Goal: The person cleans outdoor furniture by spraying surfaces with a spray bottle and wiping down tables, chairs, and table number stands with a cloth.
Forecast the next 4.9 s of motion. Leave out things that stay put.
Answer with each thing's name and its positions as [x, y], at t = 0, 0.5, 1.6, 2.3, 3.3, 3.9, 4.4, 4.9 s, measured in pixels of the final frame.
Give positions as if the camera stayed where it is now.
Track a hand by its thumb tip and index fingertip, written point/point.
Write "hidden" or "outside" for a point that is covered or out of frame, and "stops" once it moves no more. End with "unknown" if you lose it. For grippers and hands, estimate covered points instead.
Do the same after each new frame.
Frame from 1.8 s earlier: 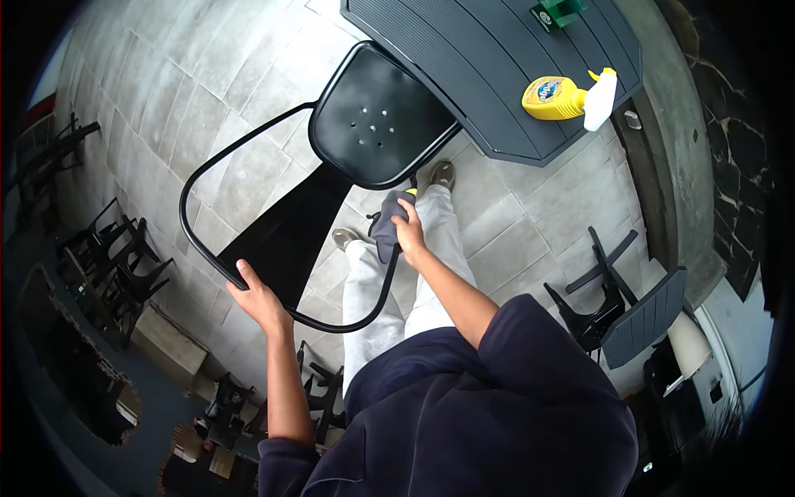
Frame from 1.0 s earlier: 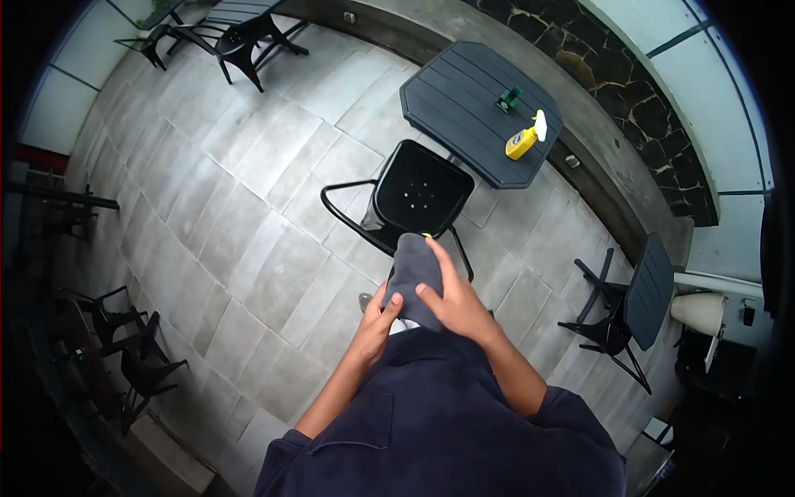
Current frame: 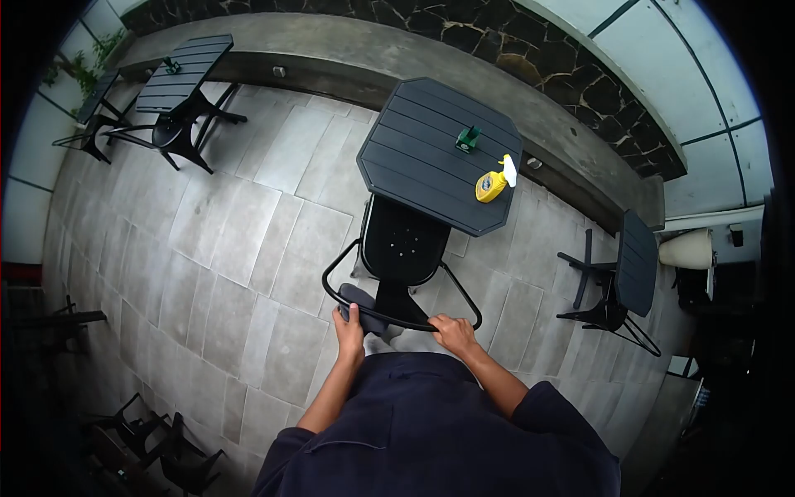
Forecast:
black metal chair: [397, 273] [414, 239] stops
gray and yellow cloth: [363, 307] [386, 251] [273, 318] [212, 348] [229, 339] [242, 284] [255, 238] [361, 194]
yellow spray bottle: [494, 181] [494, 181] [513, 227] [375, 362] [377, 384] [497, 202] [458, 160] [455, 169]
left hand: [350, 302]/[346, 301] [375, 242]/[372, 242] [262, 307]/[259, 308] [212, 343]/[208, 338] [226, 334]/[222, 329] [237, 283]/[232, 269] [232, 235]/[230, 232] [335, 194]/[349, 192]
right hand: [434, 331]/[430, 322] [446, 281]/[451, 270] [527, 213]/[535, 209] [386, 334]/[390, 336] [393, 356]/[398, 357] [506, 188]/[512, 200] [445, 155]/[462, 158] [411, 217]/[431, 186]

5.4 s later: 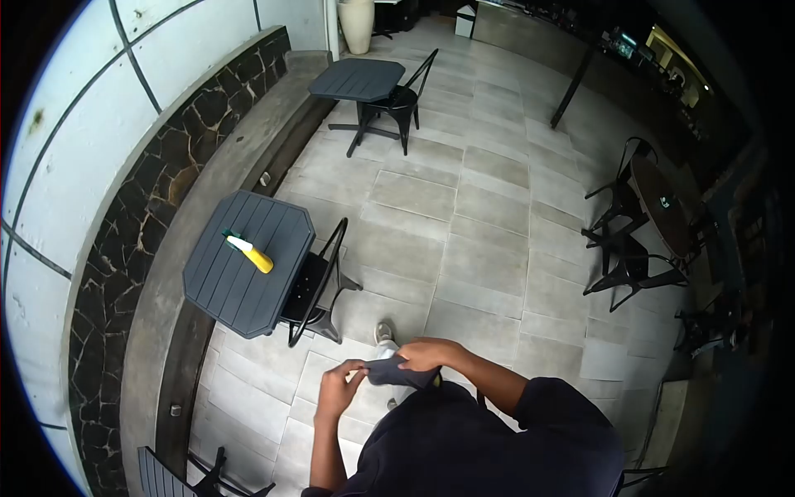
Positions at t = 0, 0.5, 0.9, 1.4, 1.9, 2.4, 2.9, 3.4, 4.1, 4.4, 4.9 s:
gray and yellow cloth: [400, 373] [433, 293] [367, 265] [380, 262] [341, 279] [308, 297] [336, 256] [336, 275] [336, 294] stops
left hand: [365, 370]/[361, 365] [392, 440]/[389, 447] [311, 363]/[289, 356] [287, 339]/[279, 334] [292, 336]/[287, 334] [292, 355]/[285, 326] [294, 350]/[284, 331] [296, 349]/[284, 333] [298, 350]/[285, 332] [300, 348]/[286, 332] [302, 349]/[270, 325]
right hand: [400, 367]/[396, 360] [431, 298]/[436, 310] [374, 274]/[369, 279] [383, 271]/[379, 258] [336, 312]/[330, 286] [304, 328]/[288, 316] [326, 273]/[318, 263] [331, 281]/[326, 276] [322, 314]/[327, 298] [314, 307]/[322, 295] [316, 309]/[327, 295]

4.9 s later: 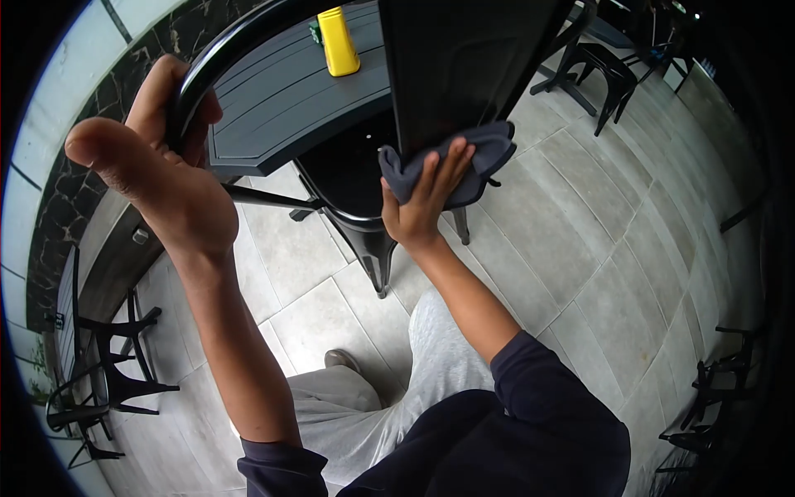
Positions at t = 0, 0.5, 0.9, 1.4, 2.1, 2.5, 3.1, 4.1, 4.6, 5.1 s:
gray and yellow cloth: [447, 164] [377, 277] hidden hidden [376, 222] [383, 272] [308, 160] outside [543, 45] [473, 122]
left hand: [93, 169]/[185, 69] [89, 128]/[200, 100] [89, 149]/[218, 100] [74, 167]/[210, 68] [109, 139]/[180, 71] [90, 142]/[199, 54] [61, 161]/[193, 40] outside outside/[306, 36] outside/[309, 35]
right hand: [381, 182]/[436, 151] [397, 248]/[384, 243] [332, 216]/[337, 183] [326, 201]/[330, 178] [358, 243]/[337, 227] [376, 281]/[361, 270] [353, 124]/[302, 90] outside [571, 29]/[534, 18] [487, 100]/[466, 99]

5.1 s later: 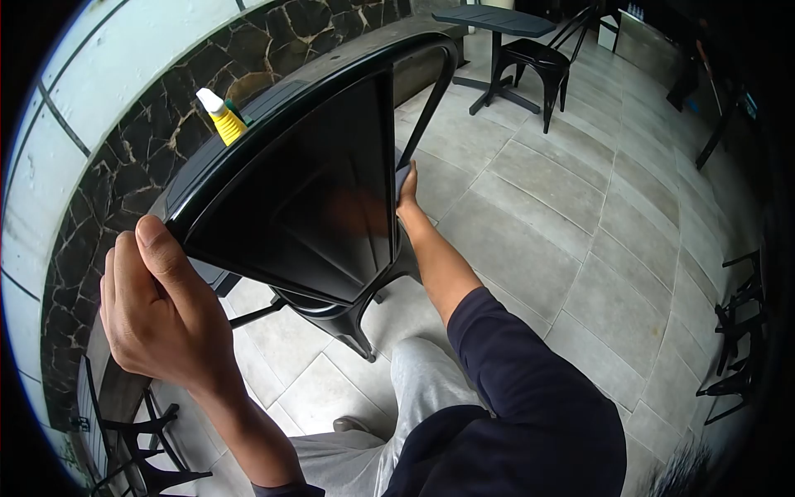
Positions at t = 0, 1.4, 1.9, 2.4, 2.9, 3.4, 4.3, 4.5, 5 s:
gray and yellow cloth: [402, 181] [409, 225] [418, 224] [409, 267] [354, 347] [371, 388] hidden hidden [122, 491]
left hand: [145, 211]/[168, 267] [145, 213]/[168, 239] [134, 240]/[125, 228] [151, 236]/[143, 213] [147, 224]/[131, 208] [165, 210]/[170, 257] unknown
right hand: [410, 154]/[390, 161] [388, 231]/[394, 218] [401, 228]/[401, 223] [385, 266]/[402, 250] [350, 353]/[331, 343] [365, 376]/[362, 380] unknown

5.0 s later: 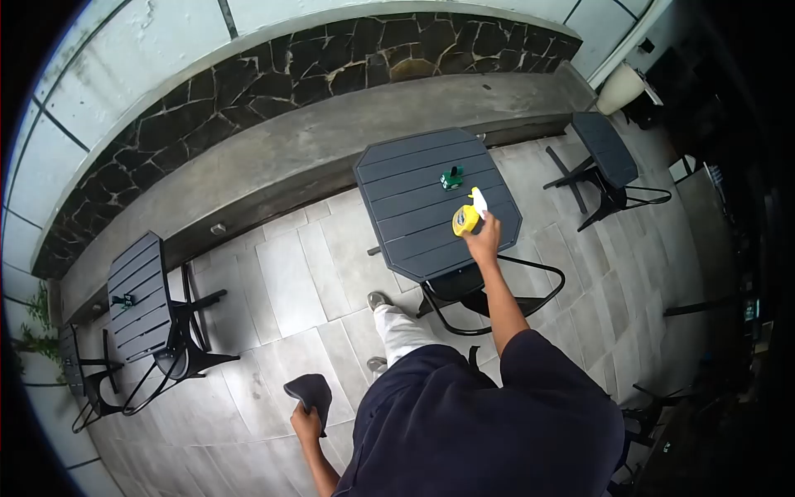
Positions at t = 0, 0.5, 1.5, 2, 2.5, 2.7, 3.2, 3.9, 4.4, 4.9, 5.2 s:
gray and yellow cloth: [311, 395] [325, 421] [240, 397] [226, 380] [212, 369] [219, 373] [225, 385] [208, 333] [185, 305] [152, 279] [109, 295]
yellow spray bottle: [470, 215] [430, 208] [130, 291] [136, 231] [122, 273] [104, 290] [189, 236] [406, 201] [428, 216] hidden hidden
left hand: [312, 407]/[307, 400] [326, 429]/[322, 429] [245, 403]/[244, 406] [229, 382]/[232, 387] [215, 370]/[216, 374] [222, 375]/[223, 379] [226, 388]/[228, 390] [200, 338]/[202, 337] [181, 314]/[182, 315] [147, 297]/[149, 291] [115, 303]/[111, 294]
right hand: [461, 233]/[482, 212] [424, 202]/[429, 189] [116, 284]/[115, 290] [123, 242]/[129, 238] [113, 286]/[119, 282] [99, 300]/[104, 296] [178, 229]/[181, 223] [403, 185]/[418, 194] [414, 232]/[423, 214] [156, 265]/[149, 256] [116, 273]/[112, 277]

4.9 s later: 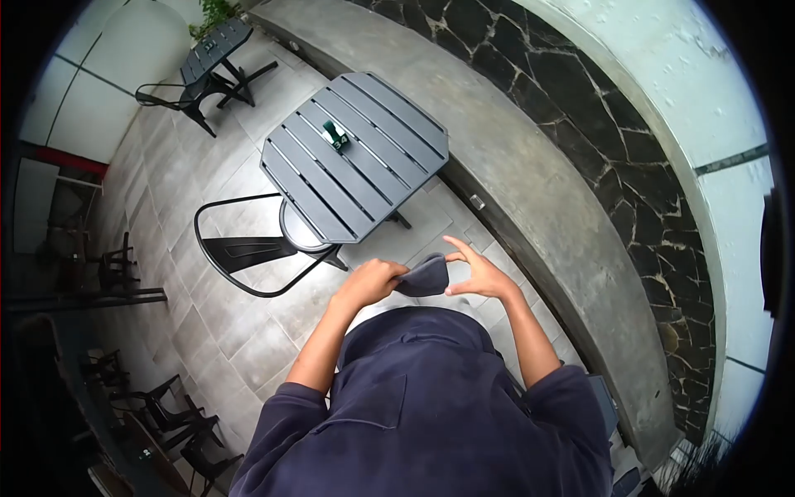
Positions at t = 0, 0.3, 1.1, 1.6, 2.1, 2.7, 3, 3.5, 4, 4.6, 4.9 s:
gray and yellow cloth: [424, 277] [346, 180] [342, 197] [278, 147] [311, 190] [342, 194] [315, 141] [318, 138] [384, 184] [332, 104] [348, 111]
green table number stand: [335, 137] [335, 137] [335, 137] [335, 137] [335, 137] [333, 130] [394, 103] [439, 134] [485, 144] [463, 135] [469, 118]
left hand: [395, 279]/[403, 272] [343, 207]/[352, 190] [360, 186]/[342, 183] [292, 138]/[279, 134] [327, 183]/[311, 180] [361, 184]/[345, 180] [332, 133]/[319, 126] [341, 136]/[327, 129] [403, 177]/[387, 169] [348, 96]/[336, 89] [366, 105]/[353, 98]
right hand: [451, 290]/[451, 247] [391, 182]/[379, 173] [396, 147]/[393, 128] [393, 145]/[394, 126] [394, 145]/[392, 126] [338, 137]/[331, 119] [389, 113]/[398, 97] [434, 142]/[443, 128] [480, 152]/[487, 139] [458, 142]/[465, 130] [461, 122]/[475, 115]

